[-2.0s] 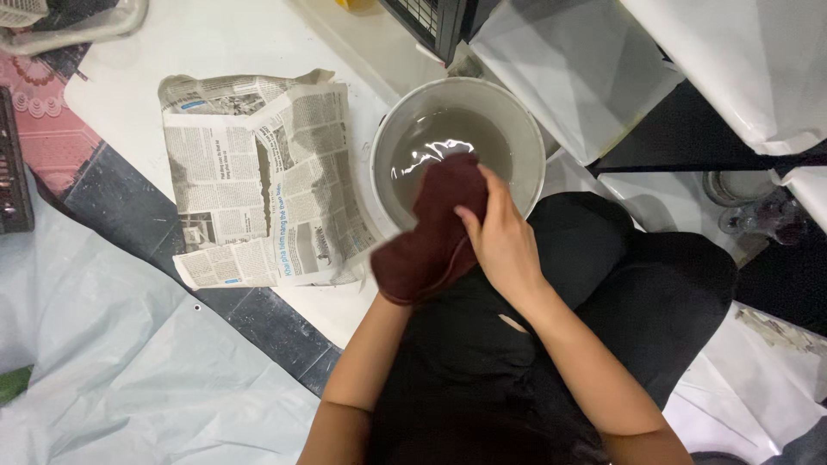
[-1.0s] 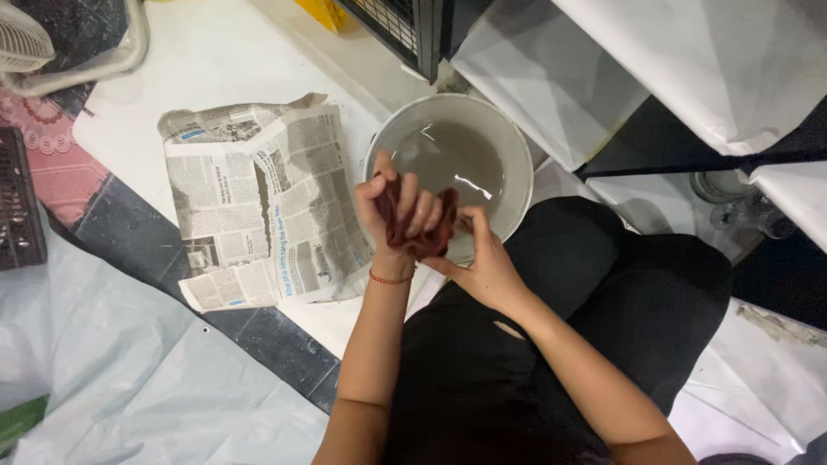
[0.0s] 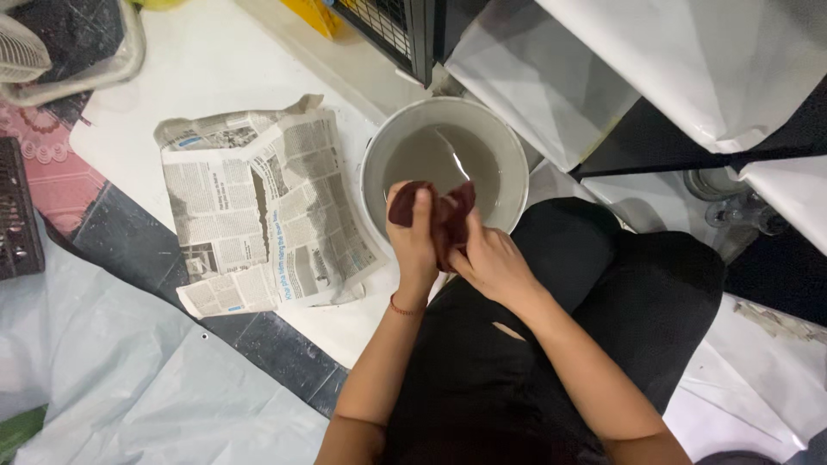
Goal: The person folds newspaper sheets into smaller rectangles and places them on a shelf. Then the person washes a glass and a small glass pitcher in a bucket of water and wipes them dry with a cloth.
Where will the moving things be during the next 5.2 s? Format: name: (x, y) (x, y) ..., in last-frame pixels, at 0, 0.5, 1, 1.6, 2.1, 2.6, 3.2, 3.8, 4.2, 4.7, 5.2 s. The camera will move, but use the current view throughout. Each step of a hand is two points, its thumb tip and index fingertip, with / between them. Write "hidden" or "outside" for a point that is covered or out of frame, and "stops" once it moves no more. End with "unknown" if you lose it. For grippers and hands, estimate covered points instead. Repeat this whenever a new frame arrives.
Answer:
maroon cloth: (437, 217) (423, 214) (436, 224) (429, 235) (420, 212) (450, 220) (497, 253) (470, 228) (458, 217) (446, 220) (446, 220)
small flared clear glass: hidden hidden (427, 215) (473, 216) (513, 216) (523, 213) (531, 236) (497, 237) (491, 238) (460, 219) (471, 230)
left hand: (428, 186)/(425, 186) (374, 168)/(402, 178) (370, 184)/(417, 176) (398, 190)/(414, 199) (371, 193)/(396, 177) (403, 207)/(439, 197) (470, 252)/(475, 229) (436, 259)/(440, 219) (426, 260)/(443, 212) (392, 280)/(417, 210) (367, 241)/(417, 212)
right hand: (453, 249)/(469, 203) (443, 248)/(463, 223) (423, 287)/(438, 282) (458, 242)/(468, 221) (577, 198)/(558, 208) (590, 196)/(570, 209) (596, 217)/(577, 231) (523, 262)/(537, 238) (535, 242)/(536, 250) (510, 218)/(502, 234) (488, 239)/(514, 233)

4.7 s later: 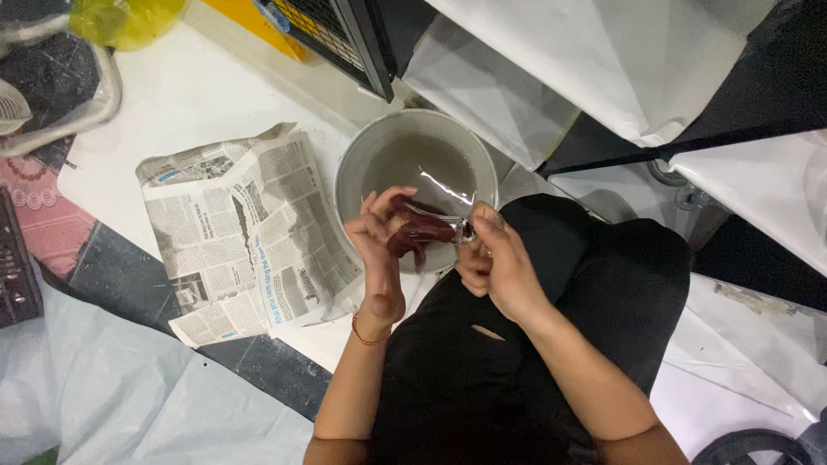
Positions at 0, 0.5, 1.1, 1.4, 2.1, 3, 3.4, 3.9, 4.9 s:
maroon cloth: (416, 230) (419, 230) (416, 221) (431, 248) (437, 231) (429, 235) (422, 247) (450, 236) (422, 292)
small flared clear glass: (437, 226) (447, 236) (436, 238) (455, 236) (457, 245) (442, 228) (450, 231) (474, 230) (509, 204)
left hand: (363, 296)/(390, 223) (339, 258)/(391, 224) (330, 243)/(397, 189) (369, 278)/(389, 200) (363, 243)/(419, 193) (324, 246)/(377, 191) (333, 239)/(394, 206) (457, 280)/(433, 186) (395, 267)/(373, 207)
right hand: (484, 221)/(479, 237) (465, 244)/(489, 235) (460, 245)/(472, 238) (491, 203)/(492, 217) (484, 236)/(490, 237) (473, 225)/(487, 221) (487, 214)/(491, 216) (520, 201)/(518, 209) (547, 171)/(543, 178)

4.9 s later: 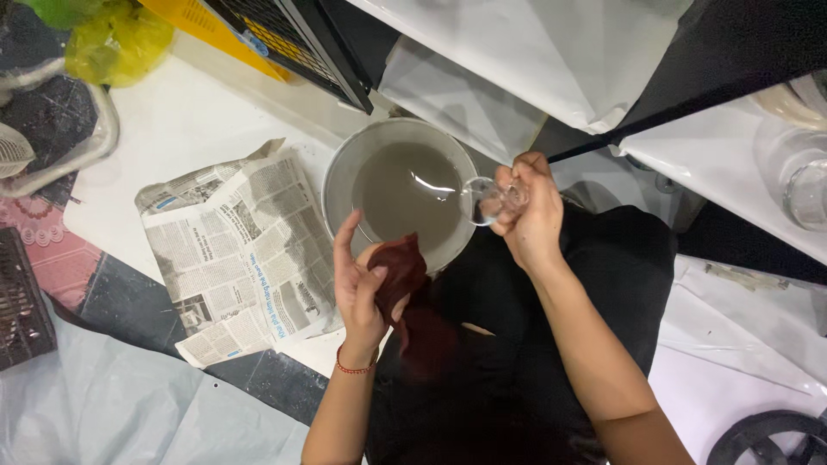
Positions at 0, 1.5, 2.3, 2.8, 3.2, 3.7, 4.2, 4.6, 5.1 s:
maroon cloth: (411, 294) (438, 257) (425, 238) (442, 254) (452, 227) (444, 243) (427, 252) (408, 291) (354, 307)
small flared clear glass: (491, 200) (483, 225) (477, 228) (481, 241) (483, 217) (479, 241) (472, 252) (444, 279) (471, 237)
left hand: (381, 272)/(358, 216) (433, 243)/(462, 230) (433, 244)/(448, 231) (423, 274)/(478, 249) (438, 250)/(443, 215) (428, 257)/(438, 238) (434, 262)/(440, 243) (416, 283)/(427, 273) (318, 274)/(357, 266)
right hand: (523, 164)/(520, 171) (535, 191)/(532, 196) (528, 191)/(523, 197) (532, 194)/(529, 200) (529, 173)/(520, 180) (521, 199)/(520, 206) (513, 222)/(511, 228) (466, 265)/(477, 269) (516, 207)/(509, 204)

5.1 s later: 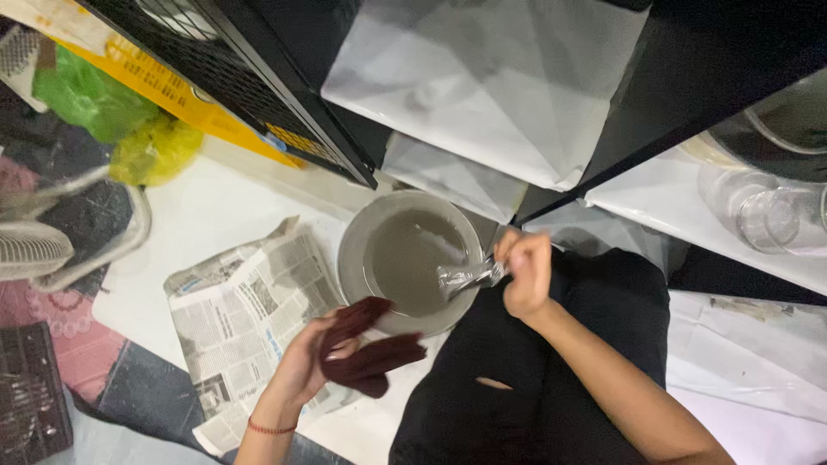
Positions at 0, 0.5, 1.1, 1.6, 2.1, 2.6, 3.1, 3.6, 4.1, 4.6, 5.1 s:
maroon cloth: (366, 349) (401, 216) (402, 96) (414, 84) (411, 178) (464, 168) (470, 178) stops
small flared clear glass: (470, 276) (435, 159) outside outside outside outside outside hidden hidden hidden hidden
left hand: (332, 314)/(368, 308) (351, 167)/(374, 174) (362, 7)/(377, 8) outside (379, 137)/(408, 124) (445, 158)/(461, 154) (635, 275)/(635, 252) outside outside outside outside
right hand: (513, 248)/(507, 246) (465, 171)/(417, 176) outside outside (431, 224)/(447, 173) (469, 183)/(497, 141) (705, 279)/(714, 266) outside outside outside outside

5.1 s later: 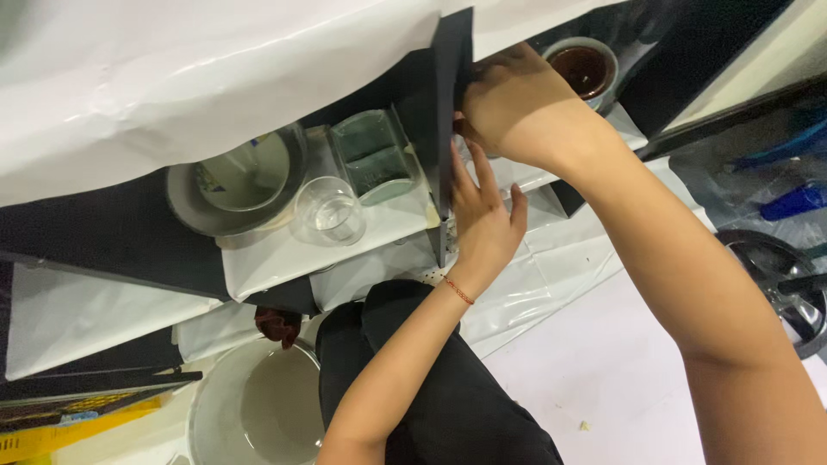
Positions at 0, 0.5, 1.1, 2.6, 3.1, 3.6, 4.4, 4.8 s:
small clear glass: hidden hidden (460, 112) (318, 408) hidden hidden hidden hidden
left hand: (517, 188)/(469, 141) (521, 190)/(469, 143) (521, 194)/(468, 144) (338, 402)/(342, 409) (368, 386)/(368, 383) (363, 385)/(360, 381) (364, 374)/(360, 366) (372, 365)/(380, 366)
right hand: (466, 128)/(490, 110) (464, 124)/(482, 109) (477, 95)/(481, 74) (300, 409)/(299, 400) (339, 411)/(341, 408) (356, 396)/(353, 402) (343, 363)/(360, 368) (334, 380)/(349, 374)

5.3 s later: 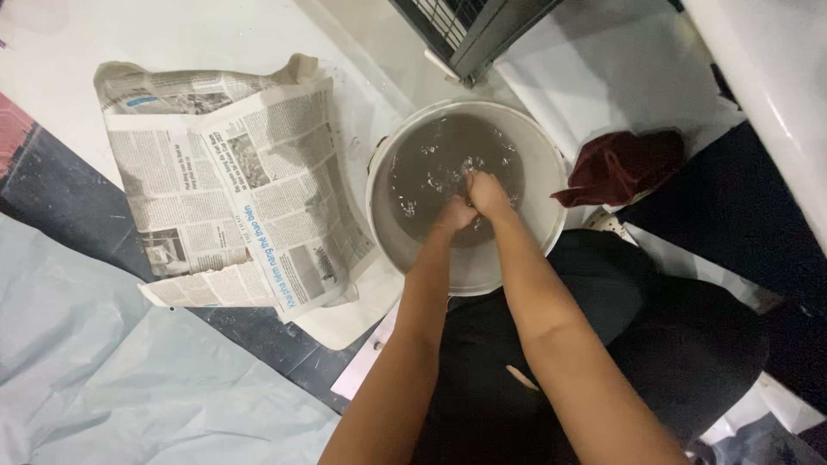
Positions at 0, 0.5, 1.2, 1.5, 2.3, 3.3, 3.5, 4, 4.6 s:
maroon cloth: (620, 168) (620, 168) (620, 168) (620, 168) (620, 168) (614, 154) (553, 244) (461, 252) (528, 203)
small clear glass: hidden hidden hidden hidden hidden (449, 168) (468, 150) (514, 187) (558, 178)
left hand: (473, 204)/(471, 206) (459, 195)/(459, 193) (452, 164)/(462, 167) (456, 168)/(461, 166) (443, 182)/(446, 170) (454, 201)/(452, 184) (479, 194)/(476, 155) (519, 242)/(486, 189) (433, 217)/(423, 182)
right hand: (464, 160)/(466, 176) (457, 180)/(464, 196) (440, 181)/(433, 163) (445, 170)/(442, 168) (462, 168)/(459, 146) (646, 143)/(654, 139) (655, 297)/(660, 286) (490, 206)/(503, 178) (550, 188)/(539, 176)

